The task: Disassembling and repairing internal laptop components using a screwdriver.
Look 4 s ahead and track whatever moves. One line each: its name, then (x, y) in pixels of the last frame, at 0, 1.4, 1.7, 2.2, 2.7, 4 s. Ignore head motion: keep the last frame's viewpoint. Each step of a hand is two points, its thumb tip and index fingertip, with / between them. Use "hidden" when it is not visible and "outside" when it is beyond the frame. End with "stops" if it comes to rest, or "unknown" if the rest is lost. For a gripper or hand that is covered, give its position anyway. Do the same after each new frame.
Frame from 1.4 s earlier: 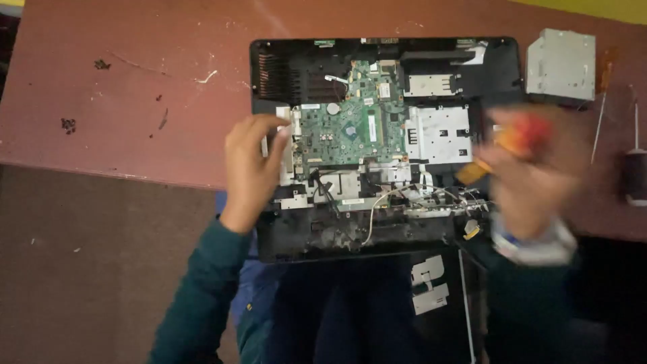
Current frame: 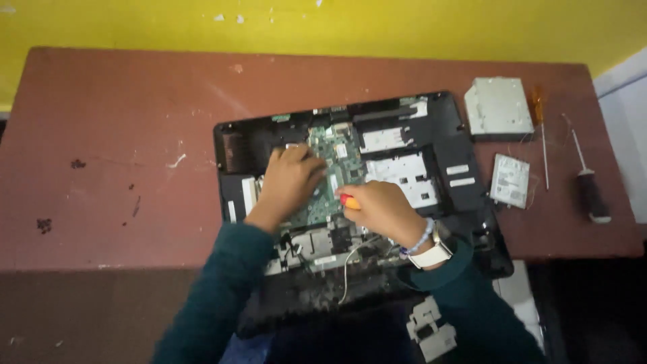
orange screwdriver with red cap: (350, 202) (361, 215) (360, 210) (364, 209) (366, 204) (370, 198)
left hand: (323, 176)/(323, 167) (329, 164)/(323, 164) (319, 165)/(317, 154) (332, 210)/(323, 170) (331, 207)/(324, 167) (323, 211)/(315, 168)
right hand: (346, 208)/(347, 203) (357, 225)/(341, 211) (360, 217)/(339, 194) (360, 218)/(344, 196) (362, 214)/(345, 191) (366, 210)/(346, 185)

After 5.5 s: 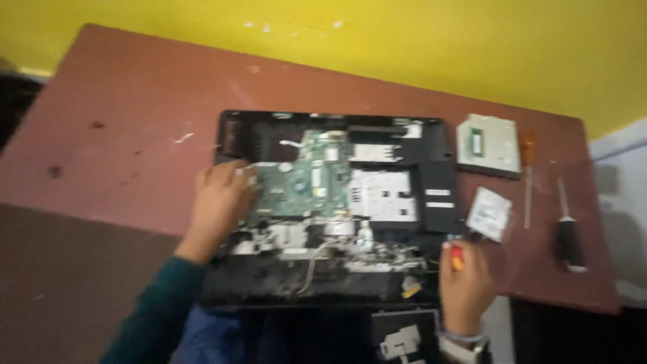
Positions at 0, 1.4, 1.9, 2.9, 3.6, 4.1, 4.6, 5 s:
orange screwdriver with red cap: (457, 258) (458, 259) (451, 259) (352, 159) (363, 150) (360, 162) stops
open black laptop chassis: (332, 207) (347, 198) (347, 216) (329, 208) (330, 203) stops
left hand: (254, 192)/(256, 171) (499, 155)/(498, 147) (339, 133)/(336, 116) (290, 179)/(289, 162) (288, 179)/(288, 162) (294, 154)/(293, 140) (323, 144)/(318, 141) (317, 140)/(318, 136)
right hand: (448, 247)/(454, 244) (454, 249)/(458, 259) (443, 250)/(454, 254) (336, 162)/(343, 162) (351, 154)/(351, 148) (339, 162)/(356, 169) stops

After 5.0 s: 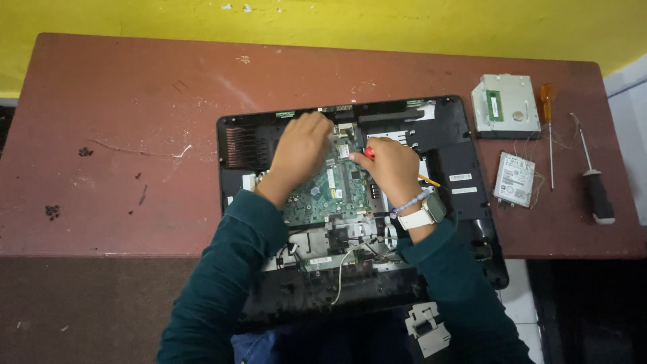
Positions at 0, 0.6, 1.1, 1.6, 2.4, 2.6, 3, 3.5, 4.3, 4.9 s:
orange screwdriver with red cap: (374, 155) (362, 140) (348, 135) (353, 135) (354, 131) (353, 136) (347, 131) (341, 136) (362, 133) (328, 134)
left hand: (326, 137)/(327, 133) (323, 135)/(315, 126) (320, 133)/(314, 125) (321, 134)/(314, 125) (357, 144)/(344, 141) (364, 150)/(361, 122) (366, 146)/(351, 132) (362, 146)/(349, 147) (357, 162)/(356, 142) (348, 158)/(340, 152)
right hand: (352, 160)/(372, 163) (367, 130)/(375, 121) (347, 123)/(357, 116) (354, 126)/(364, 117) (334, 130)/(351, 117) (351, 123)/(345, 115) (347, 132)/(346, 113) (337, 144)/(349, 121) (357, 132)/(359, 104) (350, 153)/(356, 99)

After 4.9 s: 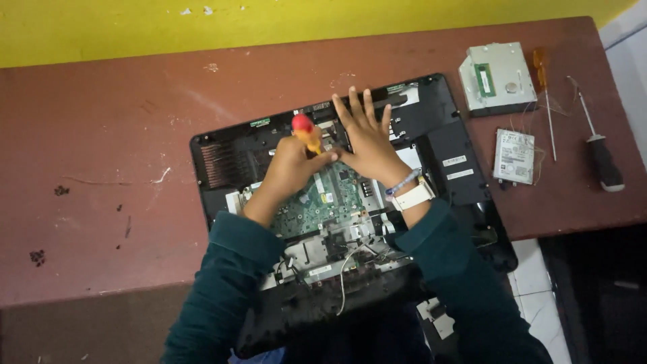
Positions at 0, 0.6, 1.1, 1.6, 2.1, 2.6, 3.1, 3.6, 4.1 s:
orange screwdriver with red cap: (308, 136) (326, 139) (334, 139) (333, 136) (318, 133) (294, 122) (218, 122) (58, 234) outside
left hand: (332, 159)/(323, 153) (342, 157)/(330, 150) (339, 155)/(327, 150) (344, 153)/(332, 141) (340, 156)/(326, 133) (319, 135)/(300, 119) (252, 125)/(227, 110) (84, 224)/(67, 219) outside
right hand: (335, 152)/(333, 94) (322, 128)/(318, 121) (342, 125)/(329, 123) (327, 135)/(333, 113) (335, 146)/(340, 81) (325, 149)/(333, 90) (324, 147)/(313, 107) (168, 232)/(166, 218) (146, 237)/(145, 237)

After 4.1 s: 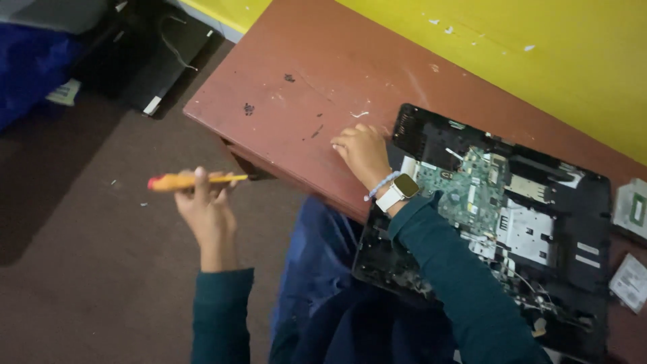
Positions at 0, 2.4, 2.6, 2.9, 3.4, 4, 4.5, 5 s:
orange screwdriver with red cap: (189, 181) hidden (306, 223) (330, 242) (357, 207) (345, 209) stops
open black laptop chassis: (493, 224) (493, 224) (488, 230) (483, 220) (470, 217) (476, 226) (476, 223) (481, 225)
right hand: (334, 147)/(332, 147) outside (606, 320)/(620, 307) (597, 315)/(613, 301) (493, 181)/(484, 160) (464, 148)/(454, 140) (468, 149)/(462, 143) (452, 157)/(450, 155)

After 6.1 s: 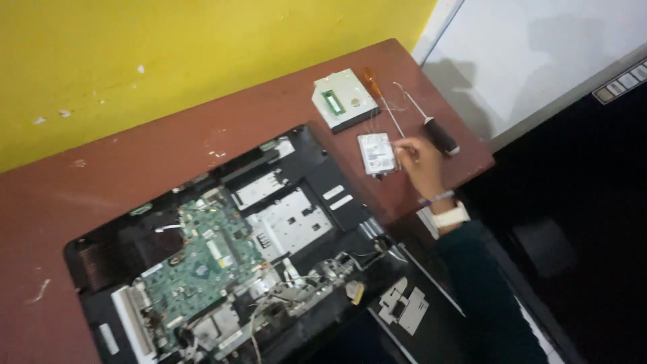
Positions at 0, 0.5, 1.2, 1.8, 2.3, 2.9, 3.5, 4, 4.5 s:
open black laptop chassis: (268, 276) (246, 273) (248, 255) (250, 258) (250, 258) (258, 253) (265, 258) (227, 257) (206, 269)
silver coin cell battery: (356, 102) (296, 151) (176, 249) (184, 250) (186, 250) hidden hidden hidden (144, 262)
right hand: (394, 148)/(394, 143) (360, 118)/(360, 116) (151, 260)/(154, 259) (166, 265)/(166, 258) (171, 261)/(170, 257) (173, 275)/(169, 262) (358, 249)/(359, 218) (331, 244)/(332, 215) (372, 214)/(376, 196)

